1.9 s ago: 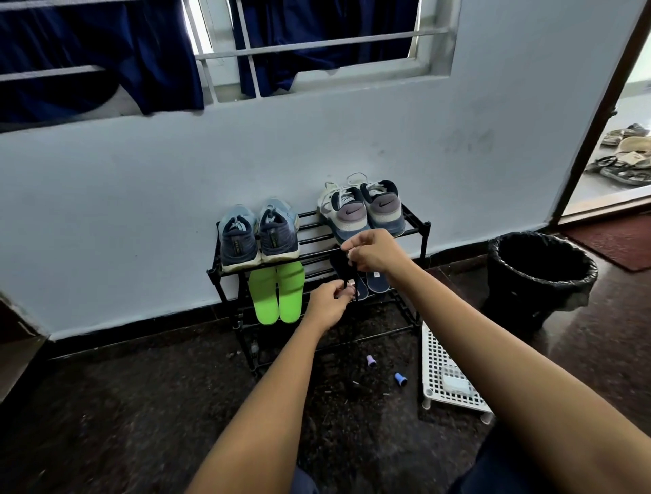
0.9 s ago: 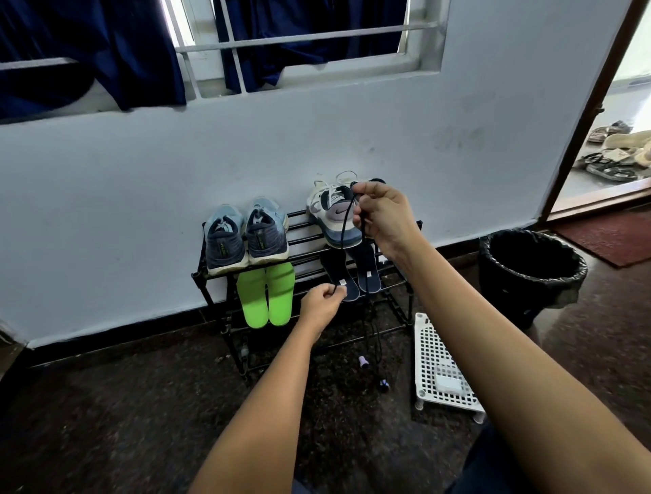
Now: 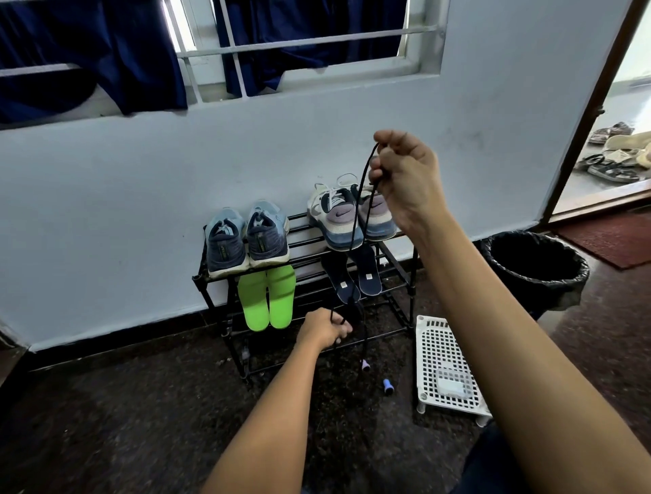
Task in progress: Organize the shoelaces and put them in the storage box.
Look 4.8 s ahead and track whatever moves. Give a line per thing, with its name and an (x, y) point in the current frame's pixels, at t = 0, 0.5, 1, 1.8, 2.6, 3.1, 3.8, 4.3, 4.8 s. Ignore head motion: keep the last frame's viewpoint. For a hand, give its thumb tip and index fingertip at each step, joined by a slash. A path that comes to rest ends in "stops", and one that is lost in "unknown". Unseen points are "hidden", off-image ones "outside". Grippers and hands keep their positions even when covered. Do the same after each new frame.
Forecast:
black shoelace: (359, 204) (354, 223) (354, 291) (345, 285) (352, 242) (350, 274) (343, 237) (350, 308) (331, 314)
left hand: (344, 331)/(350, 333) (365, 299)/(365, 304) (344, 280)/(349, 281) (343, 276)/(349, 278) (310, 315)/(319, 323) (355, 277)/(359, 274) (334, 334)/(333, 328) (346, 269)/(357, 279) (347, 306)/(349, 312)
right hand: (378, 161)/(373, 141) (375, 189)/(364, 173) (365, 319)/(372, 298) (338, 308)/(349, 307) (368, 221)/(371, 222) (348, 250)/(355, 256) (359, 217)/(356, 214) (333, 258)/(330, 243) (317, 292)/(327, 275)

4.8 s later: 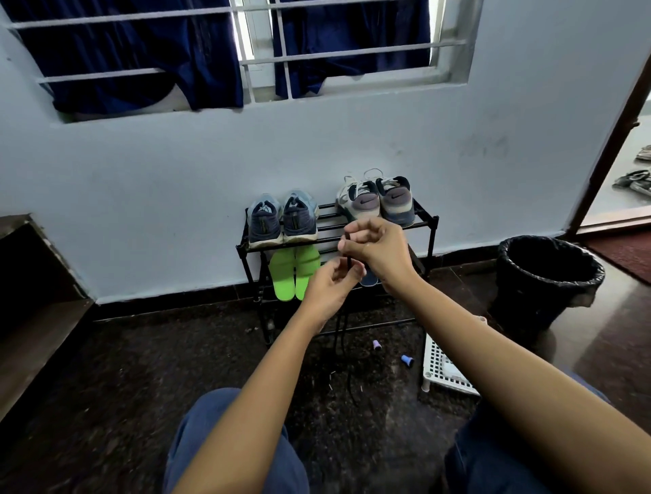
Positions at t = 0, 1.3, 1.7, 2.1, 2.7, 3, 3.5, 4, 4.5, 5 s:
black shoelace: (348, 267) (347, 296) (332, 319) (356, 295) (358, 302) (343, 322) (340, 313) (358, 328) (356, 302) (330, 295)
left hand: (361, 264)/(362, 268) (332, 273)/(336, 287) (335, 276)/(339, 289) (330, 272)/(335, 285) (333, 269)/(338, 281) (333, 275)/(338, 286) (317, 263)/(325, 273) (337, 286)/(349, 290) (355, 300)/(369, 313) (332, 273)/(348, 277)
right hand: (338, 248)/(347, 234) (363, 314)/(357, 319) (336, 305)/(332, 295) (375, 312)/(376, 318) (367, 321)/(361, 326) (336, 291)/(333, 290) (346, 321)/(338, 330) (337, 282)/(332, 291) (382, 242)/(378, 247) (342, 309)/(333, 307)

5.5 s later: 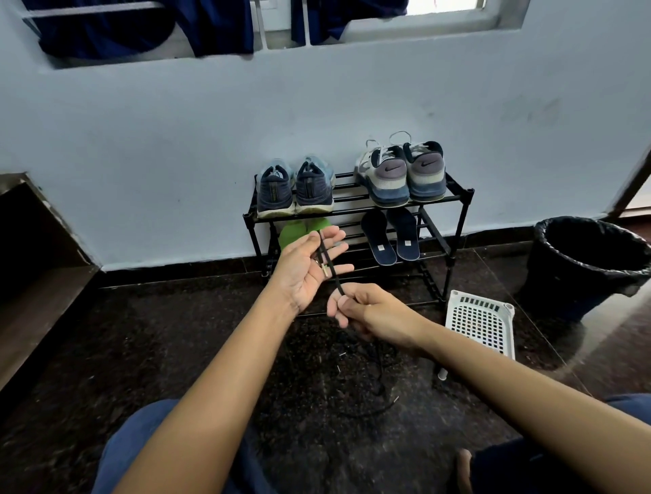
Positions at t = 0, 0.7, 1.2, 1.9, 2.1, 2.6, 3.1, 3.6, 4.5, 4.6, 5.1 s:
black shoelace: (332, 270) (377, 297) (357, 283) (334, 253) (326, 249) (366, 284) (371, 296) (348, 265) (348, 255) (355, 260) (381, 291)
left hand: (318, 235)/(339, 236) (375, 296)/(397, 309) (368, 258)/(383, 272) (322, 225)/(347, 222) (317, 226)/(340, 224) (373, 269)/(393, 277) (384, 281)/(408, 297) (351, 238)/(373, 246) (351, 246)/(368, 237) (360, 253)/(377, 243) (390, 277)/(409, 280)
right hand: (334, 297)/(328, 314) (448, 172)/(443, 185) (384, 284)/(381, 258) (344, 290)/(338, 304) (341, 282)/(338, 296) (402, 203)/(399, 216) (425, 213)/(422, 213) (344, 295)/(337, 302) (365, 238)/(354, 249) (377, 227)/(369, 233) (410, 201)/(404, 199)

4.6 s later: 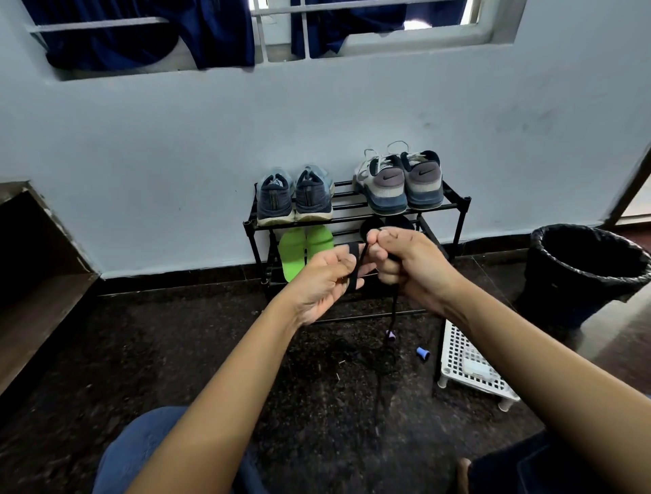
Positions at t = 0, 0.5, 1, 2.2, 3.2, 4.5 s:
black shoelace: (354, 267) (379, 297) (359, 283) (325, 252) (374, 299) (342, 266)
left hand: (358, 260)/(375, 250) (388, 283)/(407, 287) (366, 267)/(390, 270) (321, 235)/(342, 225) (384, 283)/(405, 291) (341, 248)/(367, 246)
right hand: (375, 234)/(367, 241) (407, 209)/(401, 207) (382, 284)/(374, 261) (340, 291)/(334, 301) (416, 199)/(409, 193) (345, 300)/(337, 311)

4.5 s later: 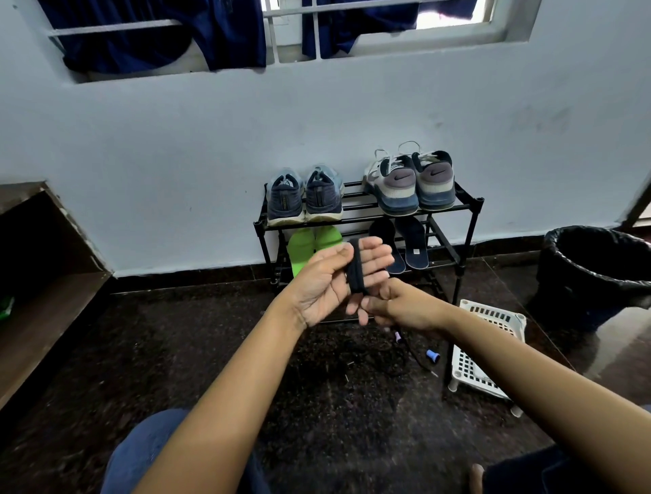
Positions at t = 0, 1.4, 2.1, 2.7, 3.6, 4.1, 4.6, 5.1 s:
black shoelace: (355, 267) (353, 262) (374, 258) (384, 246) (459, 277) (474, 324) (463, 317) (472, 322)
left hand: (354, 249)/(380, 247) (350, 242)/(376, 241) (374, 256)/(394, 254) (388, 251)/(404, 246) (428, 283)/(436, 278) (408, 338)/(413, 336) (400, 344)/(404, 340) (380, 356)/(381, 351)
right hand: (358, 302)/(349, 312) (360, 294)/(355, 299) (376, 276)/(379, 275) (387, 260)/(388, 244) (464, 274)/(468, 278) (476, 321)/(480, 327) (461, 310)/(462, 309) (387, 364)/(381, 358)

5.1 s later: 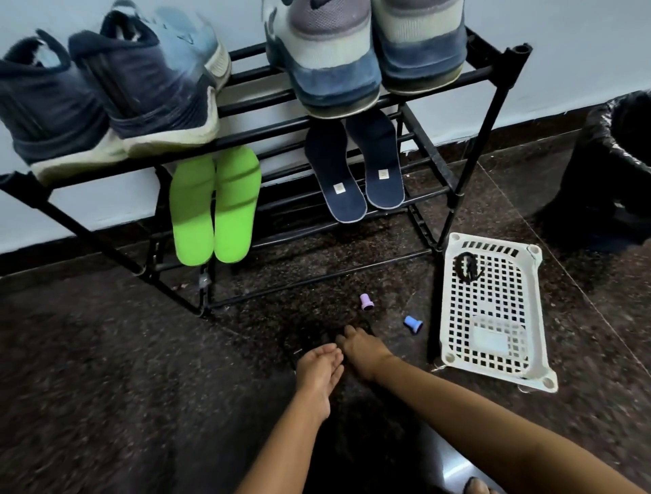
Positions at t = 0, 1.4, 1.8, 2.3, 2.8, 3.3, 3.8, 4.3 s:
left hand: (337, 356)/(339, 349) outside/(67, 474) outside unknown

